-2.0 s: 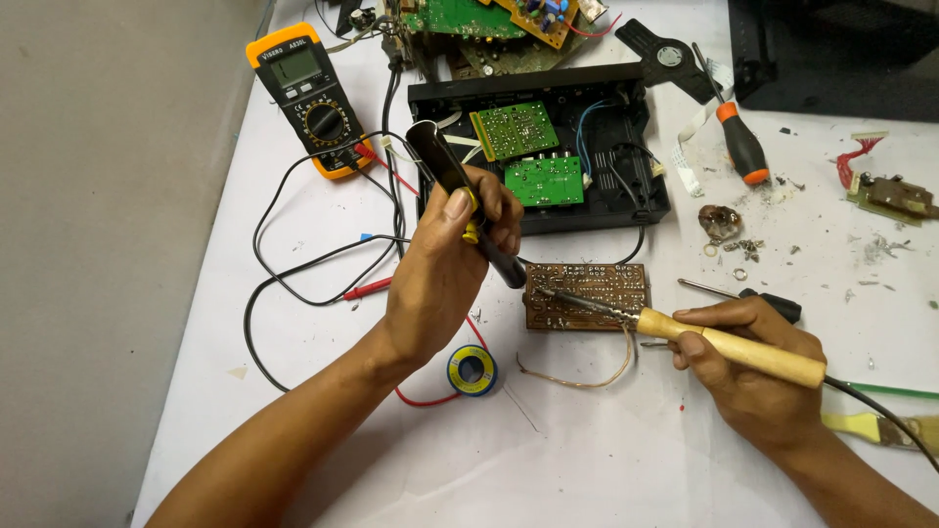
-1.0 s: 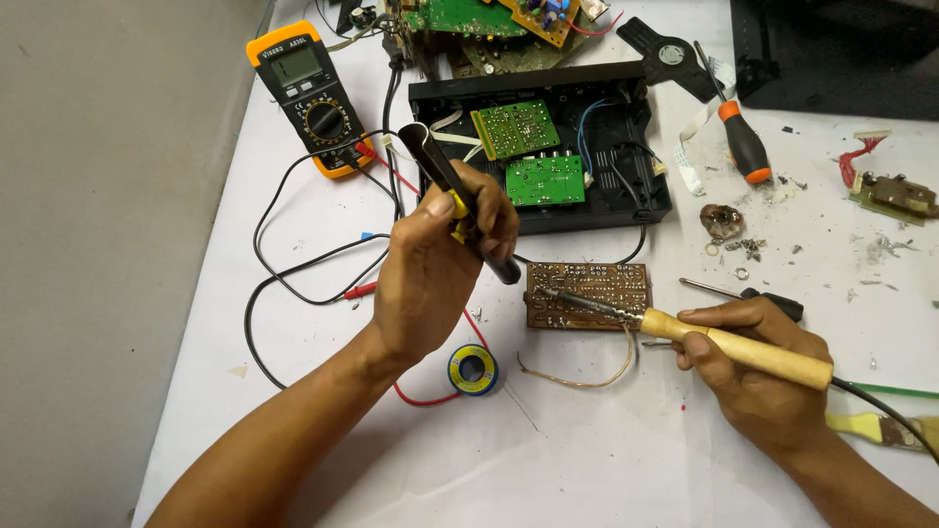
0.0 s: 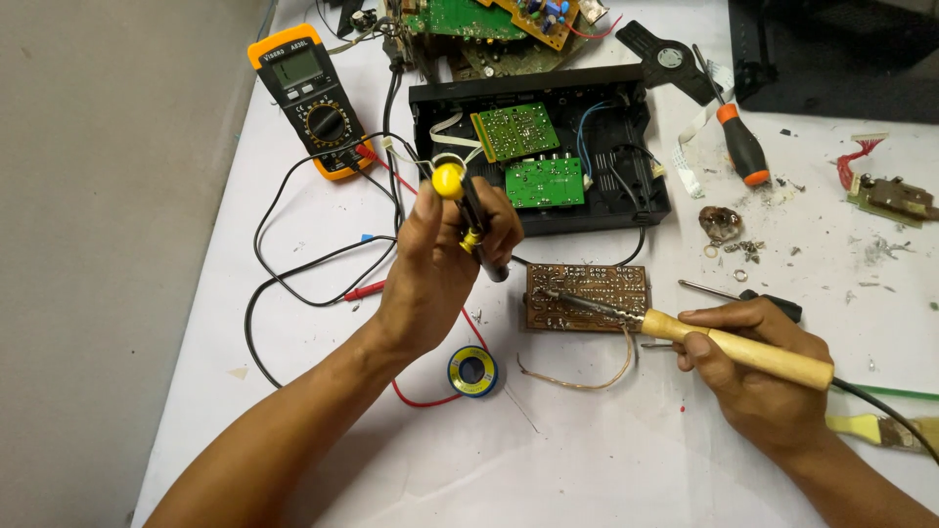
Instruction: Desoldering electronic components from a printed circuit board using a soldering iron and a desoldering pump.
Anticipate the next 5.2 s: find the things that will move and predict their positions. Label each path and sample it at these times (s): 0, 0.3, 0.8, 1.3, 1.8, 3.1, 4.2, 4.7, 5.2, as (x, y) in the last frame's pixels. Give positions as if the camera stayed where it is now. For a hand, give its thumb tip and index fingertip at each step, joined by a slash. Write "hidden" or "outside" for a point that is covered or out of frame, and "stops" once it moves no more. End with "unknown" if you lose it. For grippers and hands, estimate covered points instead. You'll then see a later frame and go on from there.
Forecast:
black and yellow desoldering pump: (472, 226) (475, 238) (465, 205) (453, 192) (432, 184) (432, 186) (428, 185) (407, 234) (417, 246)
wooden-handled soldering iron: (687, 336) (690, 335) (694, 333) (703, 329) (703, 328) (702, 328) (714, 319) (711, 311) (698, 319)
left hand: (429, 190)/(481, 246) (469, 214)/(485, 258) (455, 188)/(500, 182) (442, 174)/(469, 164) (434, 163)/(467, 170) (441, 173)/(478, 180) (452, 179)/(452, 164) (397, 225)/(402, 229) (411, 240)/(414, 242)
right hand: (693, 336)/(696, 321) (697, 336)/(701, 319) (703, 331)/(707, 317) (712, 327)/(712, 312) (711, 326)/(714, 314) (711, 328)/(713, 313) (730, 311)/(726, 308) (718, 301)/(723, 300) (700, 312)/(707, 308)

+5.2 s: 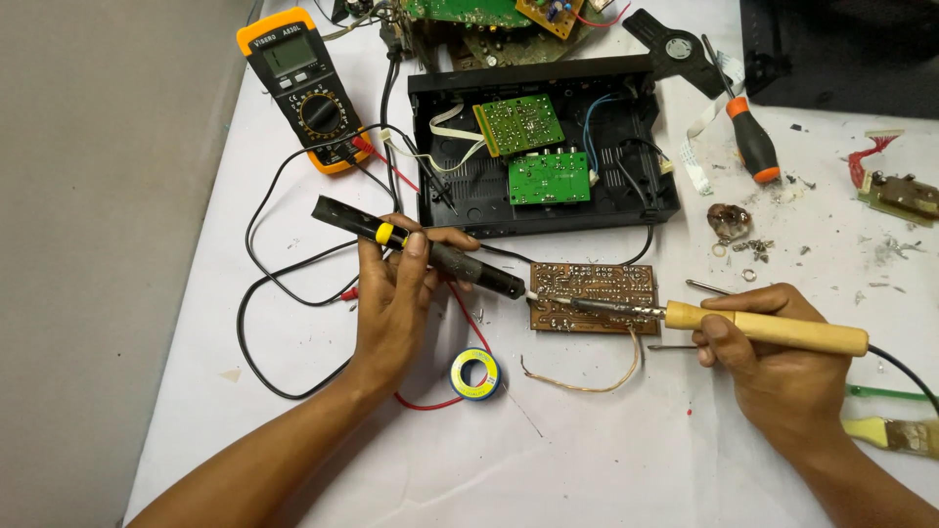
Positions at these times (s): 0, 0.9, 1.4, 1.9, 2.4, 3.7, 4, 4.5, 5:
black and yellow desoldering pump: (423, 249) (397, 241) (382, 275) (399, 312) (389, 339) stops
wooden-handled soldering iron: (707, 320) (706, 322) (814, 293) (859, 291) (807, 311) (788, 315) (789, 310) stops
blue and yellow solder spool: (475, 374) (475, 374) (475, 374) (475, 374) (480, 376) (457, 318) (447, 308) (457, 311) (467, 324)
left hand: (413, 239)/(416, 241) (398, 224)/(389, 202) (420, 278)/(416, 182) (403, 338)/(406, 249) (487, 411)/(508, 352) (468, 332)/(475, 305) (458, 321)/(463, 296) (462, 323)/(477, 302) (531, 354)/(520, 271)
right hand: (710, 313)/(716, 309) (710, 316)/(720, 314) (855, 273)/(837, 292) (906, 271)/(897, 296) (832, 295)/(828, 308) (809, 305)/(803, 308) (809, 301)/(803, 301) (803, 301)/(803, 304) (813, 297)/(809, 302)

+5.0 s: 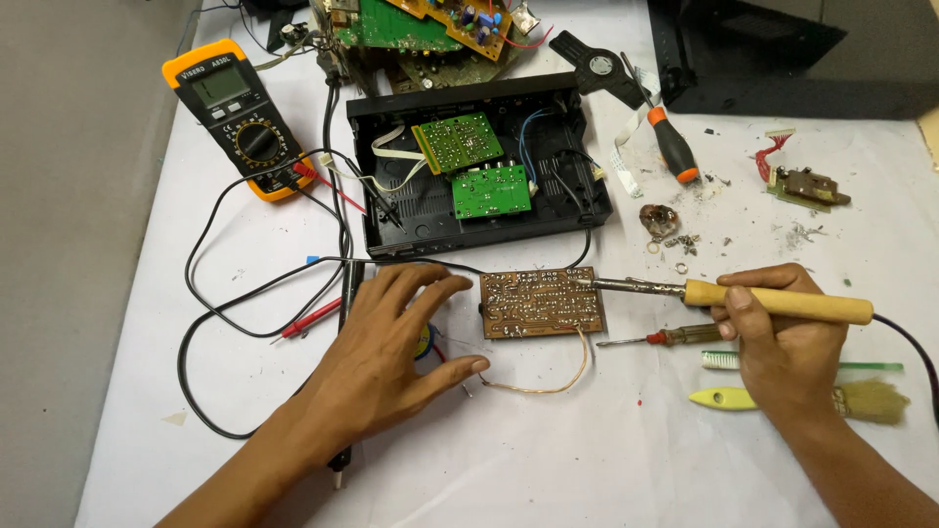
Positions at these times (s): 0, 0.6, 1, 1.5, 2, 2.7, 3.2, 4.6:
wooden-handled soldering iron: (720, 296) (724, 299) (719, 310) (718, 308) (718, 307) (748, 291) (799, 270) (768, 295)
right hand: (735, 284)/(733, 289) (743, 289)/(741, 294) (734, 304)/(736, 300) (728, 303)/(735, 298) (729, 303)/(734, 299) (762, 289)/(767, 287) (806, 262)/(824, 263) (786, 287)/(788, 289)

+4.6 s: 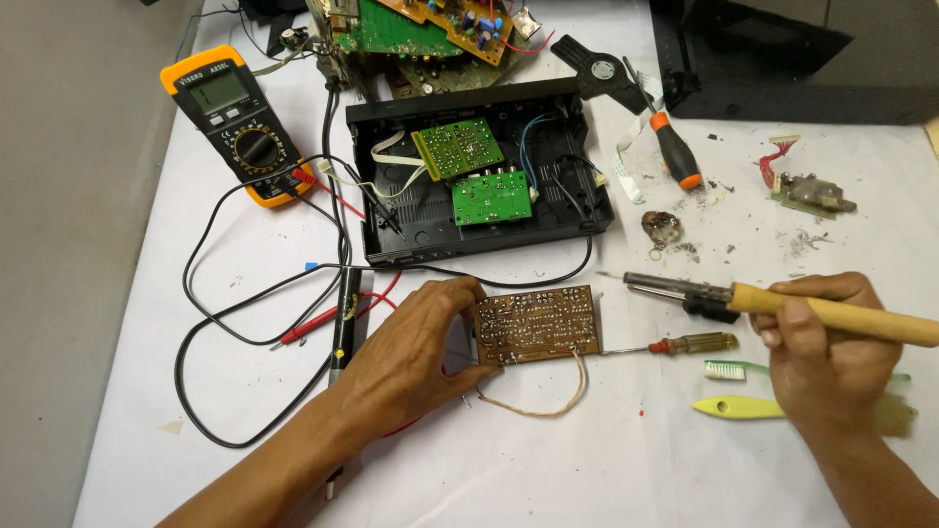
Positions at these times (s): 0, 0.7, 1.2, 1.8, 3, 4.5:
wooden-handled soldering iron: (772, 304) (721, 313) (719, 313) (715, 312) (719, 303) (721, 303)
right hand: (790, 296)/(792, 298) (733, 309)/(739, 305) (732, 309)/(738, 304) (725, 309)/(728, 304) (732, 293)/(733, 299) (735, 295)/(730, 299)

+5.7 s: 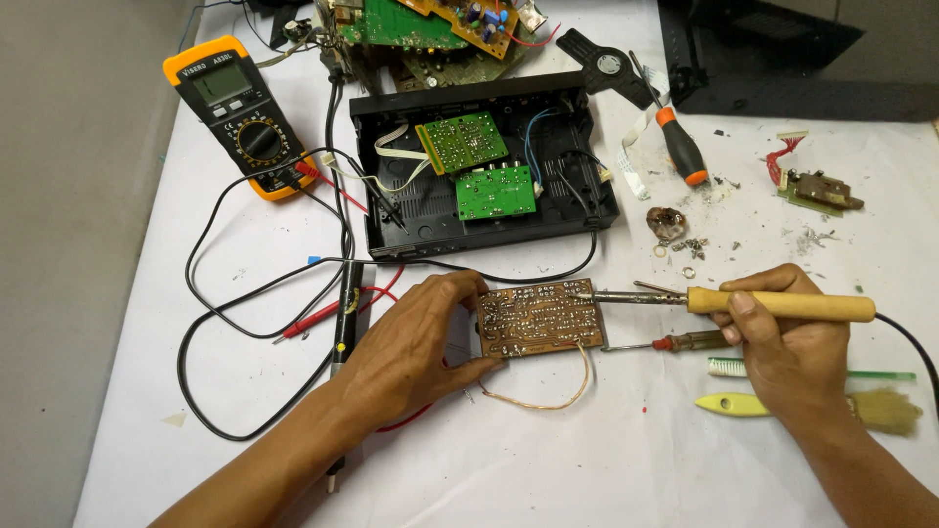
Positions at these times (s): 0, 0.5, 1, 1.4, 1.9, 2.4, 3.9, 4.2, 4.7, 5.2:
wooden-handled soldering iron: (723, 301) (726, 300) (769, 284) (780, 276) (789, 267) (781, 267) (790, 275) (790, 277) (794, 278) (761, 286)
brown circuit board with green component side and attached wire: (540, 318) (539, 318) (540, 322) (543, 320) (510, 285) (507, 277) (512, 291) (511, 293) (521, 312) (532, 323)
left hand: (497, 364)/(479, 296) (496, 363)/(480, 297) (495, 364)/(482, 302) (502, 361)/(509, 296) (429, 278)/(462, 303) (433, 280)/(463, 309) (431, 283)/(467, 323) (432, 286)/(461, 328) (446, 314)/(497, 303) (497, 364)/(510, 307)
right hand: (735, 294)/(737, 299) (741, 288)/(740, 299) (792, 276)/(788, 285) (811, 267)/(808, 286) (821, 262)/(817, 272) (812, 260)/(812, 270) (823, 262)/(812, 275) (826, 265)/(812, 275) (833, 267)/(820, 276) (797, 277)/(781, 287)

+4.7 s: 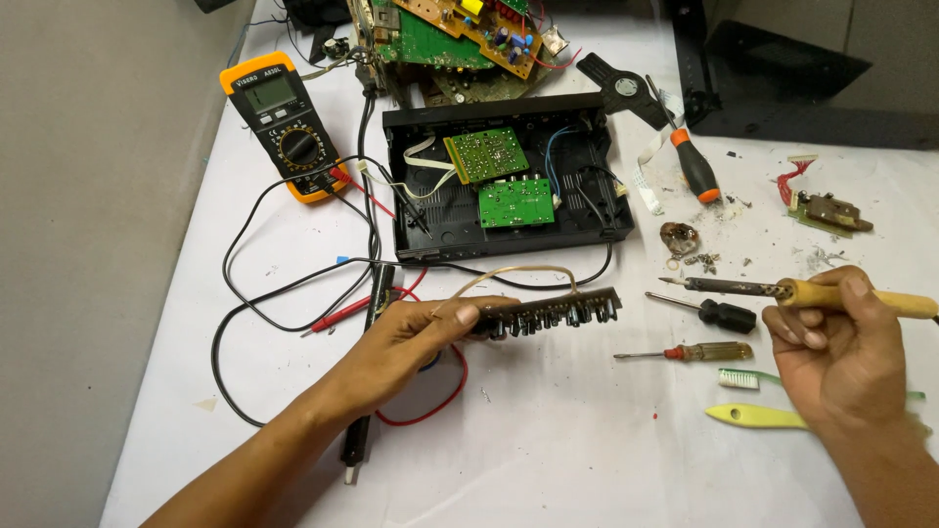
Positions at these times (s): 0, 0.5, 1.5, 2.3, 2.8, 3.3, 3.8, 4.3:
wooden-handled soldering iron: (804, 293) (772, 301) (710, 346) (715, 349) (713, 349) (722, 343) (713, 347) (716, 348)
left hand: (474, 310)/(520, 304) (516, 363)/(531, 309) stops
right hand: (842, 283)/(829, 292) (807, 293)/(792, 302) (719, 339)/(733, 340) (728, 338)/(739, 344) (728, 340)/(734, 344) (739, 337)/(746, 330) (727, 338)/(732, 340) (730, 341)/(737, 340)

